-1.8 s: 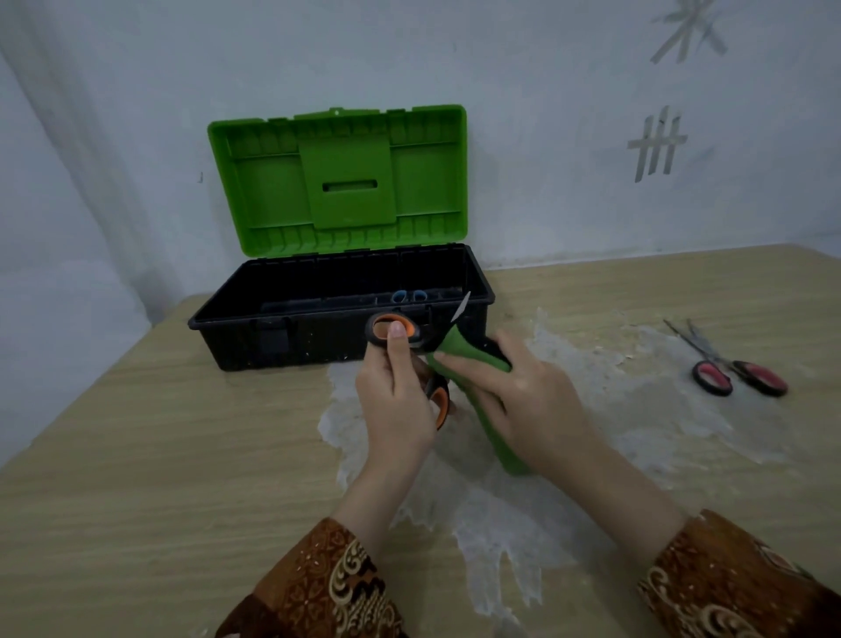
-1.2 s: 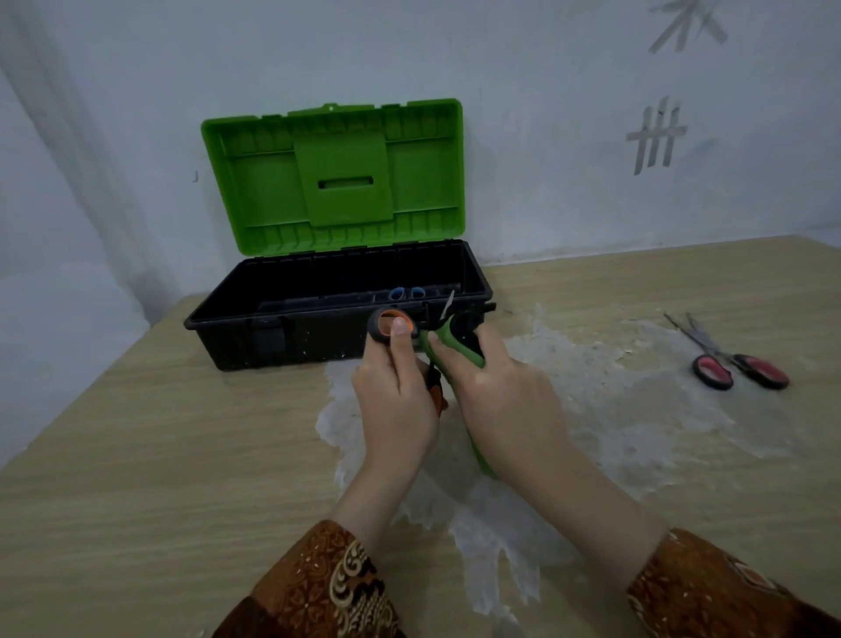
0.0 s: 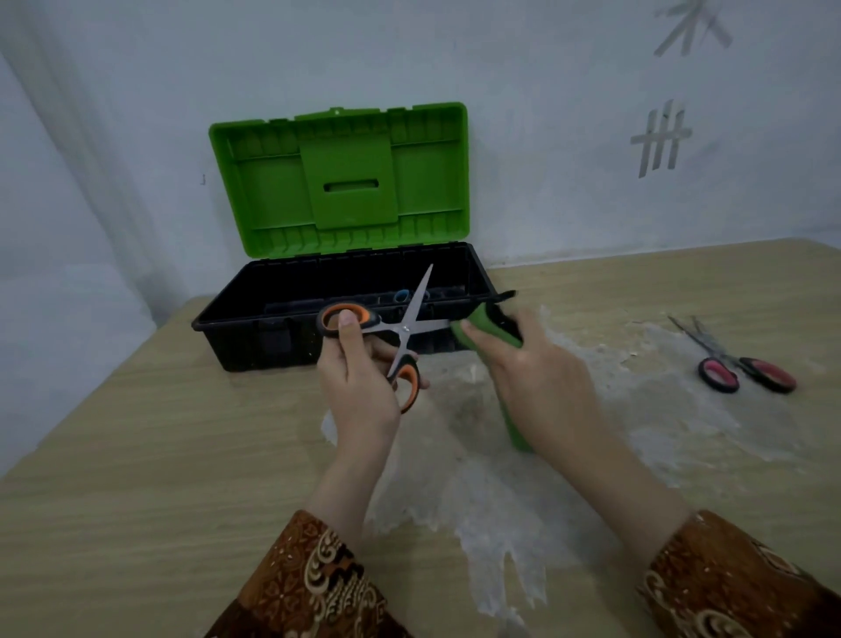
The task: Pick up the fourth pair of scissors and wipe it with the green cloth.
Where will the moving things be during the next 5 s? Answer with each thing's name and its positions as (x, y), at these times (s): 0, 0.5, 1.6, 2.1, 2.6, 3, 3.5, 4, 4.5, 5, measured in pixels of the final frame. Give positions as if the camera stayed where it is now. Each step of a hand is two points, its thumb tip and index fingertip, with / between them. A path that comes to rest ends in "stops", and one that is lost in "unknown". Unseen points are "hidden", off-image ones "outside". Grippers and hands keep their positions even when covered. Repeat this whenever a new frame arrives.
orange-and-black scissors: (403, 330) (409, 339) (454, 363) (412, 360) (424, 345) (423, 371) (424, 370) (434, 348) (446, 353) (443, 351)
green cloth: (502, 368) (509, 370) (534, 362) (467, 385) (514, 364) (468, 382) (472, 380) (508, 363) (495, 371) (547, 345)
left hand: (343, 313)/(376, 327) (354, 315)/(389, 329) (416, 317)/(441, 341) (376, 320)/(405, 339) (372, 314)/(402, 333) (388, 327)/(429, 342) (385, 318)/(425, 333) (373, 313)/(414, 327) (395, 314)/(433, 334) (383, 321)/(423, 335)
right hand: (490, 368)/(462, 326) (496, 354)/(476, 321) (523, 336)/(507, 305) (455, 371)/(429, 342) (498, 338)/(485, 309) (455, 368)/(429, 336) (458, 363)/(433, 336) (501, 360)/(470, 338) (489, 355)/(461, 321) (536, 324)/(522, 291)

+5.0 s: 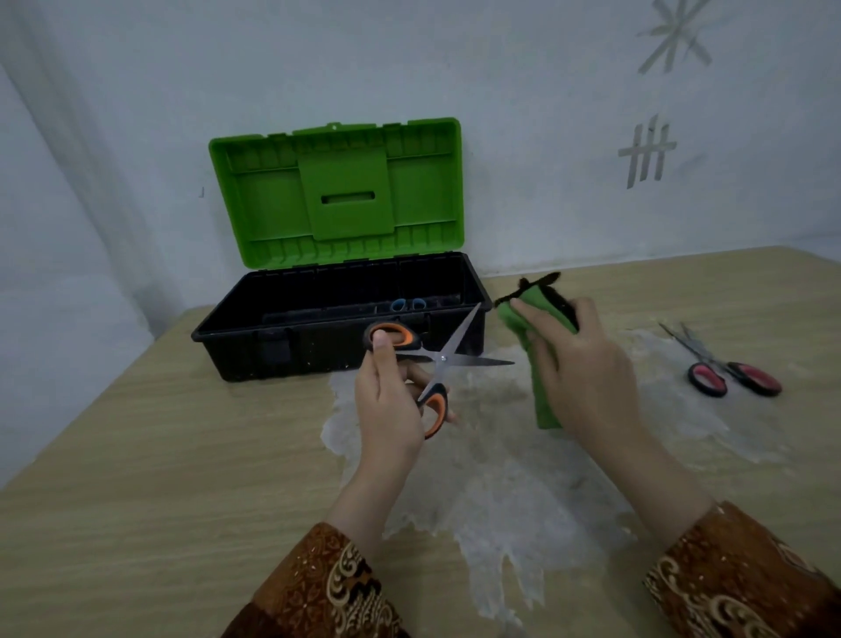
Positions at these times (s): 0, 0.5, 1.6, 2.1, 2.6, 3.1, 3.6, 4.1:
orange-and-black scissors: (440, 359) (413, 344) (452, 369) (434, 357) (446, 331) (449, 332) (402, 349) (437, 366)
green cloth: (541, 353) (508, 372) (557, 365) (533, 422) (514, 434) (510, 438) (497, 438) (502, 393)
left hand: (382, 331)/(421, 344) (344, 327)/(387, 337) (438, 332)/(448, 361) (454, 364)/(422, 360) (427, 340)/(431, 349) (439, 337)/(441, 331) (370, 335)/(394, 342) (398, 336)/(426, 351)
right hand: (530, 332)/(516, 300) (500, 365)/(471, 332) (555, 331)/(545, 308) (487, 366)/(495, 376) (470, 373)/(487, 392) (469, 373)/(493, 410) (450, 384)/(454, 393) (473, 372)/(468, 355)

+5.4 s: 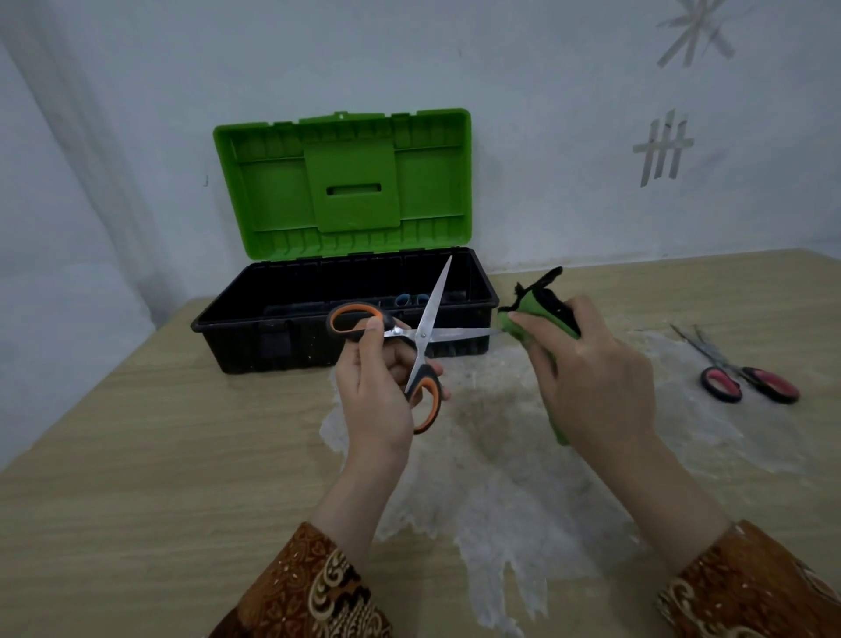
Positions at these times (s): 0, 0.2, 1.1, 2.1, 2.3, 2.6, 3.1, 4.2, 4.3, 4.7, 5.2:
orange-and-black scissors: (420, 337) (418, 336) (432, 348) (440, 372) (437, 381) (441, 379) (428, 357) (461, 362) (472, 368) (439, 365) (472, 372)
green cloth: (543, 350) (557, 341) (488, 358) (485, 394) (473, 394) (472, 390) (479, 387) (515, 371) (535, 364) (502, 388) (552, 364)
left hand: (369, 318)/(401, 325) (372, 318)/(404, 333) (388, 323)/(419, 339) (408, 330)/(445, 350) (403, 330)/(440, 354) (403, 331)/(441, 355) (387, 321)/(425, 336) (419, 319)/(448, 344) (430, 326)/(456, 355) (410, 318)/(440, 341) (436, 320)/(448, 361)
right hand: (526, 338)/(516, 320) (538, 319)/(530, 292) (473, 360)/(453, 345) (460, 364)/(447, 342) (453, 368)/(436, 355) (453, 363)/(437, 350) (462, 367)/(441, 355) (494, 338)/(478, 320) (516, 330)/(505, 313) (480, 366)/(459, 347) (535, 331)/(535, 306)

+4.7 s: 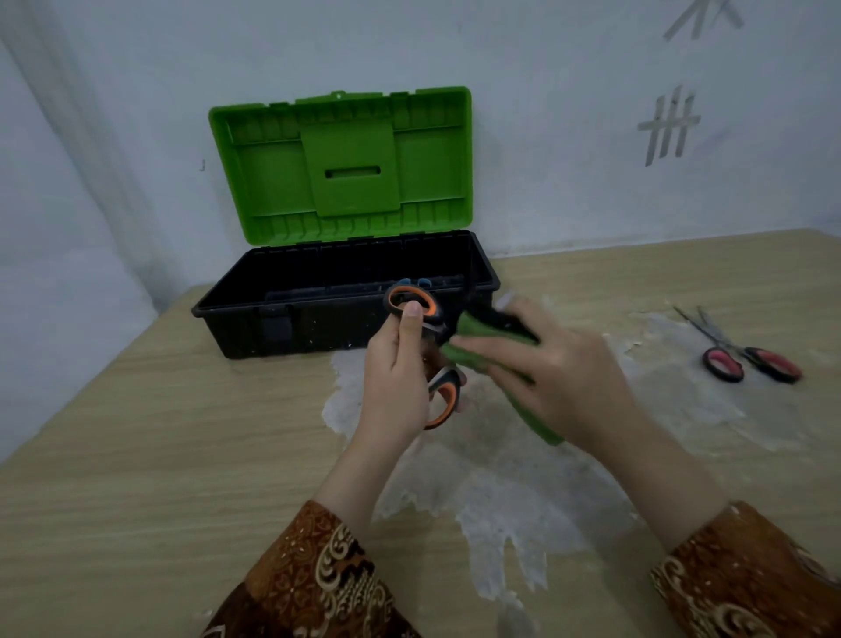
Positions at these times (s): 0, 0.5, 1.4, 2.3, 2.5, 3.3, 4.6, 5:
orange-and-black scissors: (439, 347) (472, 353) (475, 361) (402, 322) (411, 319) (419, 327) (437, 348) (420, 344)
green cloth: (502, 368) (553, 346) (564, 353) (510, 372) (539, 352) (561, 362) (490, 379) (481, 382)
left hand: (410, 300)/(440, 323) (436, 301)/(448, 342) (467, 324)/(477, 351) (345, 299)/(380, 318) (351, 297)/(387, 318) (366, 296)/(398, 325) (388, 303)/(421, 334) (375, 304)/(412, 331)
right hand: (480, 347)/(459, 328) (536, 312)/(536, 288) (553, 323)/(546, 311) (486, 338)/(480, 318) (524, 320)/(522, 293) (535, 320)/(538, 302) (476, 352)/(453, 330) (464, 364)/(434, 348)

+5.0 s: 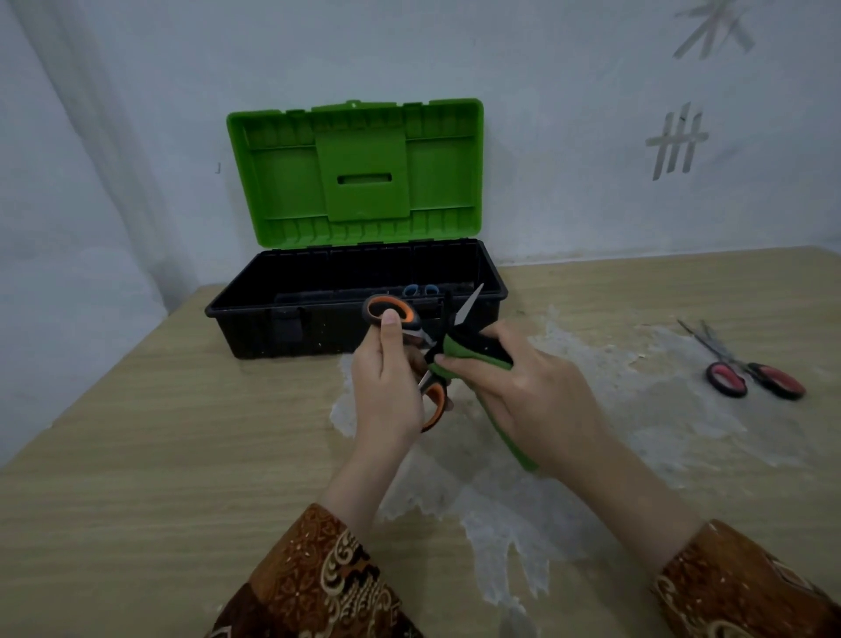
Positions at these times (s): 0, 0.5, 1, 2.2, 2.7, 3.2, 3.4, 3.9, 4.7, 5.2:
orange-and-black scissors: (430, 350) (442, 347) (457, 353) (431, 343) (436, 347) (449, 357) (456, 362) (441, 346) (440, 335) (472, 323)
green cloth: (489, 389) (501, 377) (503, 378) (491, 385) (491, 379) (536, 352) (511, 370) (570, 366) (650, 411) (650, 411)
left hand: (387, 310)/(422, 337) (390, 312)/(430, 334) (416, 320)/(447, 347) (373, 311)/(413, 334) (384, 321)/(420, 339) (406, 314)/(430, 348) (418, 318)/(444, 353) (387, 321)/(419, 338) (376, 318)/(410, 326) (424, 330)/(421, 315)
right hand: (472, 371)/(443, 355) (492, 355)/(462, 346) (487, 347)/(465, 330) (471, 366)/(445, 356) (469, 376)/(467, 331) (527, 339)/(505, 295) (503, 356)/(470, 324) (529, 331)/(530, 287) (541, 348)/(551, 337) (478, 366)/(471, 372)

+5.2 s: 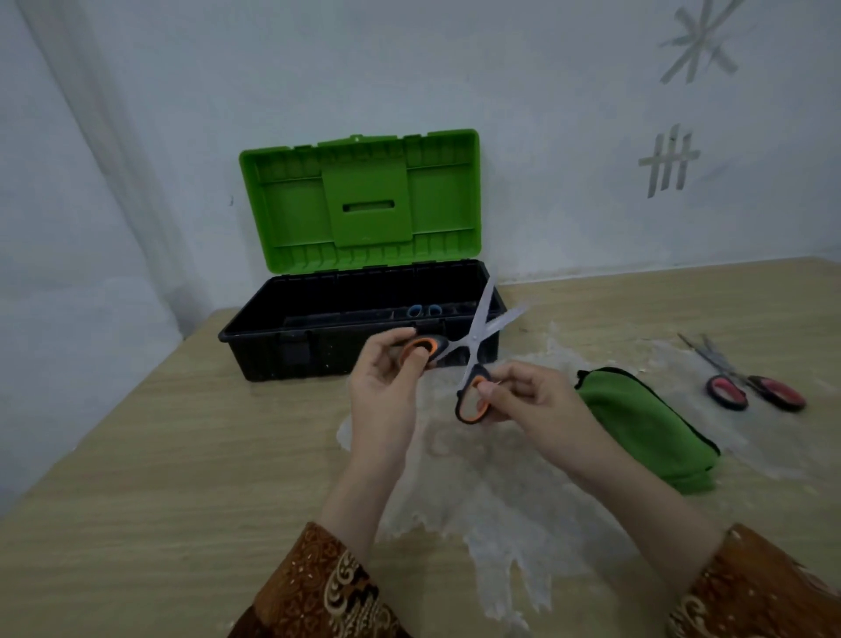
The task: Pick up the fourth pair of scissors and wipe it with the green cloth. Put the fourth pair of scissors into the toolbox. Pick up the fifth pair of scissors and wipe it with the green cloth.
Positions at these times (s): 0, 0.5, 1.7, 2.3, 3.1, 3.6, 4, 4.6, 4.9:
orange-and-black scissors: (470, 343) (427, 313) (358, 329) (359, 320) stops
red-and-black scissors: (740, 379) (740, 379) (740, 379) (740, 379) (740, 379) (755, 369) (644, 332) (520, 349) (508, 360)
left hand: (424, 351)/(422, 337) (394, 329)/(399, 320) (358, 326)/(357, 325) (358, 326)/(359, 324) (699, 393)/(686, 370) (763, 384)/(733, 381) (607, 341)/(608, 336) (503, 369)/(511, 361) (455, 356)/(484, 357)
right hand: (478, 385)/(471, 390) (436, 334)/(433, 348) (351, 327)/(348, 310) (353, 312)/(341, 298) (785, 403)/(794, 377) (772, 384)/(783, 390) (686, 371)/(691, 346) (543, 387)/(556, 375) (517, 408)/(530, 389)

